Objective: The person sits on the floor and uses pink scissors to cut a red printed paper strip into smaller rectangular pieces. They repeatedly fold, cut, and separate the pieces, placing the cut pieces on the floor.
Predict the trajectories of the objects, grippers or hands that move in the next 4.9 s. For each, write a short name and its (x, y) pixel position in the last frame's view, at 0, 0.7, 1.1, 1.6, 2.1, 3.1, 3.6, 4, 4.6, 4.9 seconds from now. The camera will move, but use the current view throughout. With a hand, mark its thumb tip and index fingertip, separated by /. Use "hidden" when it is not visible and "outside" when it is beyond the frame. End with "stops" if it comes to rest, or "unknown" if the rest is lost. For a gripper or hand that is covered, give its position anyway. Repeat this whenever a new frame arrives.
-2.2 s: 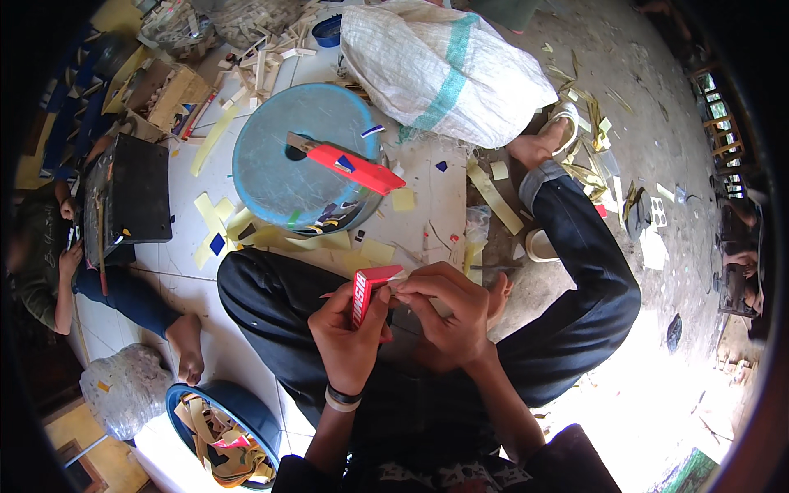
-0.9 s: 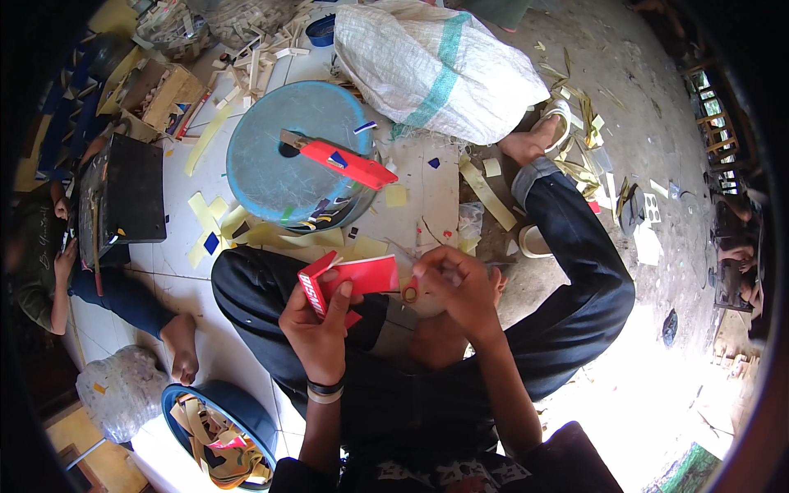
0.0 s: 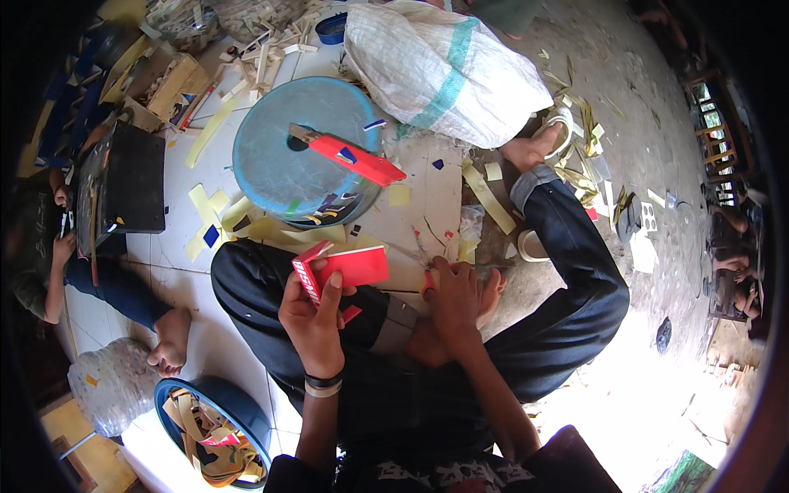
red frame piece with white lettering: (307, 280) (304, 278) (327, 276) (330, 278) (331, 278) (329, 279) (328, 262) (320, 277) (328, 281) (332, 279)
pink scissors: (429, 280) (420, 302) (404, 304) (401, 302) (402, 303) (402, 301) (433, 250) (410, 226) stops
red sticker paper strip: (357, 267) (357, 258) (378, 256) (377, 259) (378, 258) (367, 264) (356, 258) (346, 254) stops
left hand: (337, 274)/(323, 259) (335, 268)/(321, 258) (366, 266)/(347, 260) (368, 269)/(350, 261) (370, 270)/(352, 260) (363, 267)/(346, 259) (345, 264)/(338, 250) (336, 275)/(338, 262) (348, 275)/(350, 268) (353, 275)/(356, 270)
right hand: (431, 287)/(439, 265) (411, 340)/(416, 299) (393, 345)/(398, 297) (391, 342)/(396, 297) (391, 344)/(396, 298) (391, 341)/(397, 302) (429, 272)/(443, 240) (425, 246)/(414, 210) (383, 252)/(386, 238) (399, 274)/(396, 269)

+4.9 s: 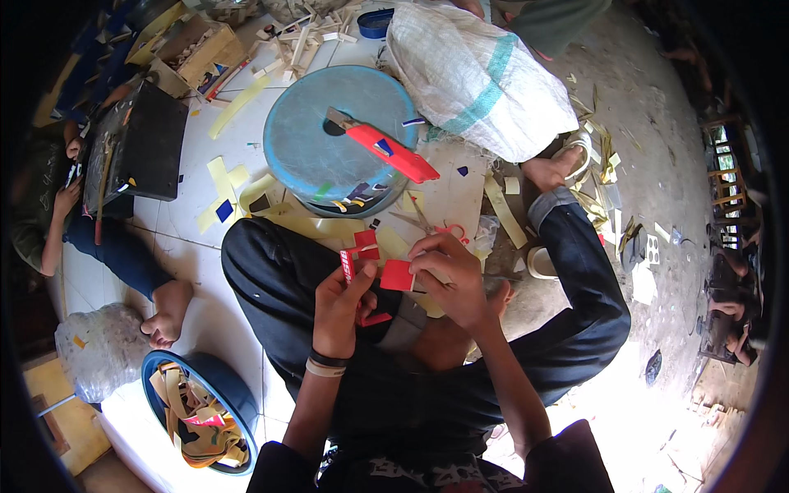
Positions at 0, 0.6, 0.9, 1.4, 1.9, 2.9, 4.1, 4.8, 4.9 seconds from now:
red frame piece with white lettering: (349, 269) (377, 279) (381, 281) (375, 281) (377, 278) (378, 282) (378, 286) (370, 290) (370, 290)
small red sticker rectangle: (397, 276) (428, 272) (434, 271) (436, 274) (443, 273) (447, 275) (445, 277) (441, 283) (441, 283)
left hand: (370, 267)/(373, 263) (410, 284)/(408, 275) (420, 291)/(416, 280) (413, 286)/(406, 276) (416, 287)/(406, 275) (418, 291)/(407, 283) (417, 294)/(401, 286) (412, 295)/(399, 288) (411, 295)/(398, 287)
right hand: (416, 272)/(415, 267) (429, 277)/(433, 270) (434, 275)/(438, 270) (433, 281)/(438, 274) (439, 280)/(443, 275) (442, 283)/(447, 275) (438, 288)/(442, 275) stops

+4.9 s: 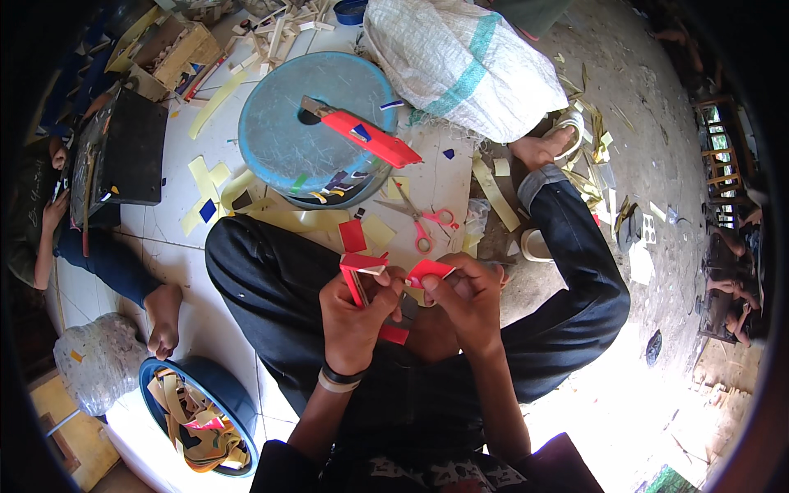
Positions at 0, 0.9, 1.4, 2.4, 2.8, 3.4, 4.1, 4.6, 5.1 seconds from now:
red frame piece with white lettering: (355, 283) (348, 281) (344, 284) (383, 294) (383, 296) (381, 296) (378, 298) (380, 309) (371, 316)
small red sticker rectangle: (429, 272) (422, 265) (440, 262) (410, 267) (406, 269) (407, 268) (401, 273) (402, 285) (398, 283)
left hand: (398, 286)/(384, 278) (394, 281)/(377, 272) (384, 279)/(373, 265) (381, 301)/(389, 309) (388, 299)/(390, 310) (385, 301)/(389, 307) (387, 300)/(384, 309) (390, 320)/(383, 315) (382, 327)/(378, 323)
right hand: (423, 282)/(427, 269) (428, 273)/(446, 251) (457, 273)/(458, 262) (427, 301)/(432, 297) (421, 303)/(426, 296) (417, 303)/(425, 299) (420, 321)/(417, 291) (428, 327)/(428, 282) (438, 326)/(443, 284)

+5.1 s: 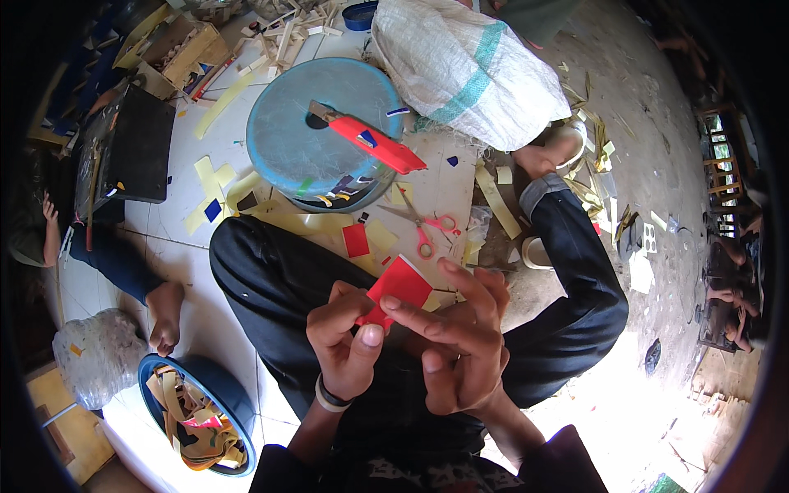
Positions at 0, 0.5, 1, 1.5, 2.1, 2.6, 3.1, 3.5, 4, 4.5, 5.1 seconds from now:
red frame piece with white lettering: (374, 318) (350, 302) (339, 296) (325, 289) (337, 285) (341, 285) (352, 283) (364, 299) (370, 305) (382, 326) (390, 332)
small red sticker rectangle: (401, 286) (370, 272) (357, 270) (343, 264) (360, 257) (362, 257) (368, 260) (381, 274) (389, 282) (407, 296) (414, 306)
left hand: (385, 328)/(380, 325) (344, 309)/(363, 319) (324, 302)/(354, 317) (307, 290)/(342, 311) (314, 283)/(358, 299) (319, 278)/(348, 311) (336, 283)/(366, 303) (351, 300)/(376, 305) (342, 296)/(369, 338) (351, 305)/(376, 361) (361, 309)/(376, 370)
right hand: (439, 328)/(445, 287) (437, 250)/(439, 232) (383, 239)/(380, 223) (379, 233)/(378, 214) (416, 236)/(397, 258) (418, 248)/(399, 257) (405, 267)/(391, 250) (381, 294)/(372, 291) (383, 291)/(406, 272) (409, 323)/(413, 298) (428, 325)/(440, 307)

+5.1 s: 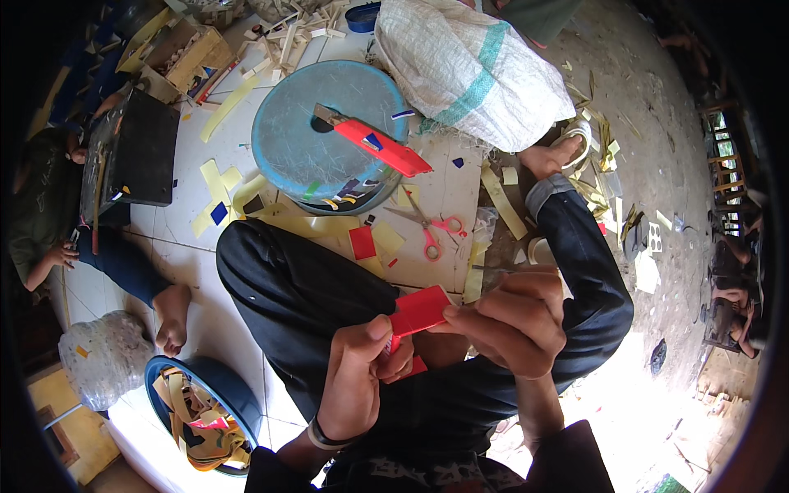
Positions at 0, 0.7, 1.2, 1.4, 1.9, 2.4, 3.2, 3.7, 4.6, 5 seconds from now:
red frame piece with white lettering: (397, 335) (364, 314) (388, 322) (380, 317) (389, 291) (395, 250) (393, 252) (407, 249) (424, 243) (405, 240)
small red sticker rectangle: (420, 309) (385, 290) (413, 293) (396, 283) (389, 257) (397, 272) (402, 286) (404, 289) (413, 273) (408, 279)
left hand: (368, 312)/(383, 372) (334, 307)/(375, 336) (369, 307)/(396, 346) (341, 297)/(374, 350) (357, 315)/(395, 294) (388, 287)/(394, 275) (405, 316)/(399, 292) (402, 308)/(381, 291) (401, 288)/(398, 269) (400, 295)/(397, 275)
right hand: (434, 328)/(447, 311) (432, 322)/(456, 289) (408, 328)/(407, 317) (439, 285)/(440, 279) (412, 316)/(409, 299) (402, 307)/(403, 290) (403, 319)/(407, 300) (403, 315)/(412, 297) (406, 299)/(417, 282) (403, 302)/(411, 282)

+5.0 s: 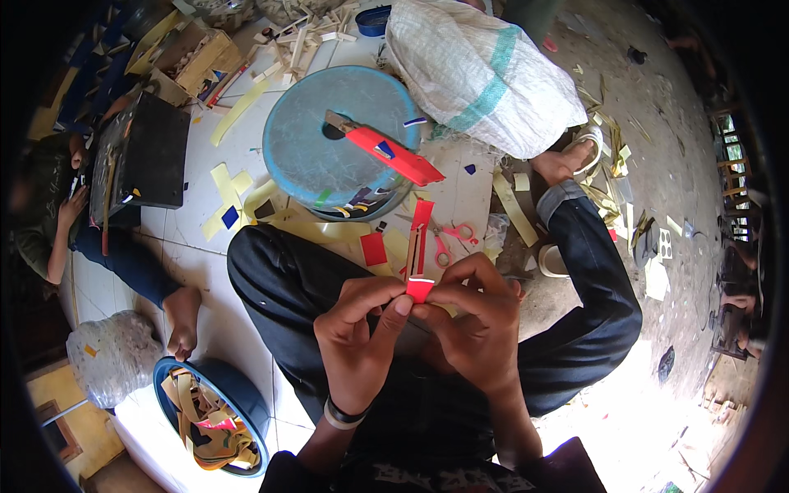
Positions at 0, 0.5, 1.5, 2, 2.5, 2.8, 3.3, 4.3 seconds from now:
red frame piece with white lettering: (417, 250) (426, 263) (446, 273) (464, 260) (464, 255) (460, 258) (450, 263) (452, 268)
small red sticker rectangle: (419, 290) (414, 295) (405, 293) (417, 300) (440, 308) (449, 312) (448, 315) (443, 301)
left hand: (411, 305)/(408, 285) (412, 307)/(415, 292) (409, 306)/(411, 294) (418, 309)/(421, 305) (431, 316)/(429, 314) (438, 324)/(438, 320) (434, 322)/(438, 316) (432, 309)/(444, 304)
right hand: (414, 311)/(422, 293) (415, 316)/(418, 301) (453, 278)/(428, 291) (453, 290)/(435, 272) (469, 292)/(450, 268) (468, 292)/(448, 273) (452, 298)/(453, 281) (450, 292)/(444, 303)

